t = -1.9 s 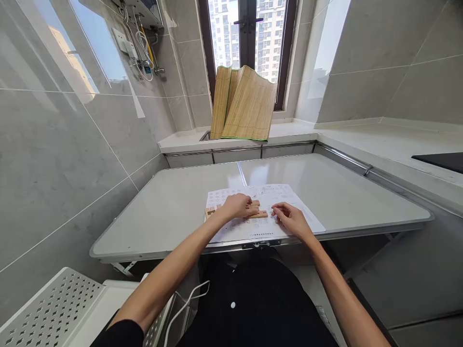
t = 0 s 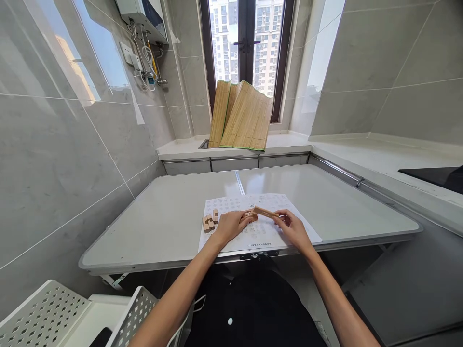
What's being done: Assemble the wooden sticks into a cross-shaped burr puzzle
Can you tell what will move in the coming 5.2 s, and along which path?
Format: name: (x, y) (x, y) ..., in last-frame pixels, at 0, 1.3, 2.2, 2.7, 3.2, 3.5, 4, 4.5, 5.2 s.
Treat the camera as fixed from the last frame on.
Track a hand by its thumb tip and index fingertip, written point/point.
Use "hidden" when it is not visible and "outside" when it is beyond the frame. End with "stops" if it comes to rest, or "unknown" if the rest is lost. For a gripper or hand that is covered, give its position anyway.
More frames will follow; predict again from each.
dark wooden slotted slat: (265, 213) (267, 209) (267, 211) (266, 212) (260, 216) (259, 216) (242, 204) stops
dark wooden slotted slat: (250, 216) (260, 214) (260, 216) (260, 217) (260, 214) (259, 214) (242, 202) (244, 203) (242, 208)
dark wooden slotted slat: (247, 211) (247, 211) (247, 211) (247, 211) (247, 211) (247, 211) (247, 211) (249, 212) (257, 202)
left hand: (251, 218)/(244, 225) (259, 216)/(259, 221) (257, 217)/(262, 218) (258, 218)/(261, 223) (259, 217)/(259, 223) (258, 217)/(259, 223) (243, 210)/(245, 213) (244, 211)/(245, 214) (242, 205)/(244, 210)
right hand: (274, 217)/(274, 215) (271, 218)/(275, 219) (272, 221)/(274, 220) (271, 222)/(272, 221) (267, 226)/(267, 224) (267, 226)/(267, 224) (264, 223)/(262, 215) (252, 214)/(255, 215) (259, 198)/(257, 200)

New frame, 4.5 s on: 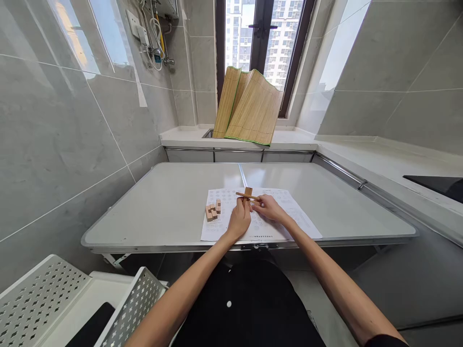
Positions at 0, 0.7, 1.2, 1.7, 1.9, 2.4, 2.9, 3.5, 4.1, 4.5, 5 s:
dark wooden slotted slat: (254, 203) (265, 193) (260, 189) (258, 190) (257, 189) (255, 190) (251, 192) (251, 191) (253, 192) (250, 193) (249, 194)
right hand: (254, 206)/(256, 207) (264, 190)/(261, 192) (262, 193)/(258, 191) (261, 194)/(256, 190) (260, 195)/(255, 190) (259, 195)/(256, 196) (256, 199)/(251, 200) stops

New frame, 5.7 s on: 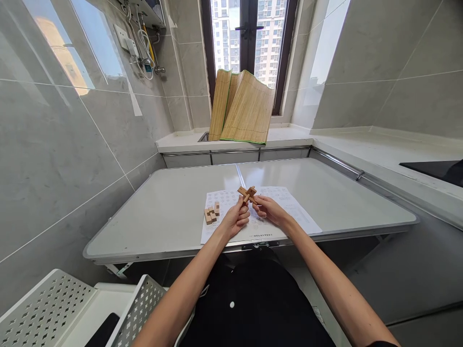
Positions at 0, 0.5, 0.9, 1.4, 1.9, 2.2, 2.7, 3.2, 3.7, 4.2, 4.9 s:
dark wooden slotted slat: (247, 196) (274, 186) (285, 188) stops
dark wooden slotted slat: (247, 197) (273, 188) (282, 191) stops
dark wooden slotted slat: (246, 194) (273, 185) (283, 188) stops
light wooden notched stick: (208, 216) (208, 216) (208, 216) (208, 216) hidden hidden hidden (212, 210) (232, 211) (231, 214) (221, 213)
light wooden notched stick: (212, 215) (212, 215) (212, 215) (212, 215) (213, 214) (213, 213) (213, 210) (217, 210) (236, 210) (237, 216) (237, 216)
light wooden notched stick: (217, 209) (217, 209) (217, 209) (217, 209) (217, 209) (216, 208) (217, 208) (219, 208) (238, 209) (242, 211) (244, 206)
left hand: (242, 194)/(246, 204) (243, 196)/(244, 205) (245, 198)/(244, 205) (259, 207)/(255, 214) (236, 215)/(235, 212) (223, 216)/(220, 200) (224, 216)/(219, 200) (224, 217)/(219, 200) (246, 220)/(240, 206) (238, 225)/(232, 209) (228, 224)/(224, 206)
right hand: (254, 198)/(254, 203) (272, 187)/(275, 190) (279, 185)/(280, 190) (252, 202)/(253, 204) (252, 202)/(251, 205) (252, 202)/(251, 205) (252, 202)/(251, 205) (252, 202)/(251, 206) (251, 202)/(250, 205) (244, 213)/(246, 211) (244, 208)/(245, 208)

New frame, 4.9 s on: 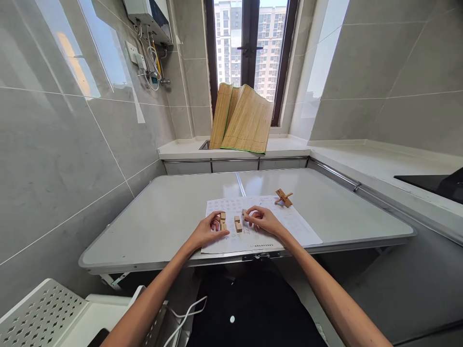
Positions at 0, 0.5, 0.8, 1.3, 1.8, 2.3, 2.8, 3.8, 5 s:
light wooden notched stick: (246, 215) (238, 208) (227, 216) (223, 224) (223, 223) (222, 226) (221, 225) (225, 223) (217, 216)
left hand: (229, 233)/(225, 215) (229, 235)/(225, 216) (229, 233)/(224, 216) (230, 237)/(225, 217) (231, 239)/(226, 220) (230, 236)/(224, 219) (230, 235)/(224, 217) (225, 225)/(228, 219) (217, 218)/(218, 212)
right hand: (246, 218)/(247, 218) (241, 214)/(240, 209) (234, 217)/(231, 214) (230, 227)/(229, 223) (230, 225)/(229, 223) (233, 219)/(232, 217) (230, 226)/(228, 224) (231, 227)/(230, 224) (232, 229)/(235, 229)

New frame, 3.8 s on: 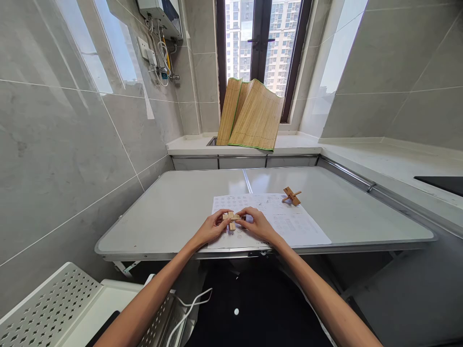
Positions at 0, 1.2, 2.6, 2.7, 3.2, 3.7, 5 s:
light wooden notched stick: (232, 223) (226, 214) (230, 224) stops
light wooden notched stick: (231, 217) (223, 210) (227, 216) stops
left hand: (231, 219)/(234, 214) (224, 212)/(225, 207) (231, 219)/(231, 215) (230, 218)/(230, 214) (230, 218)/(231, 214) (232, 219)/(231, 216) (237, 233)/(234, 214)

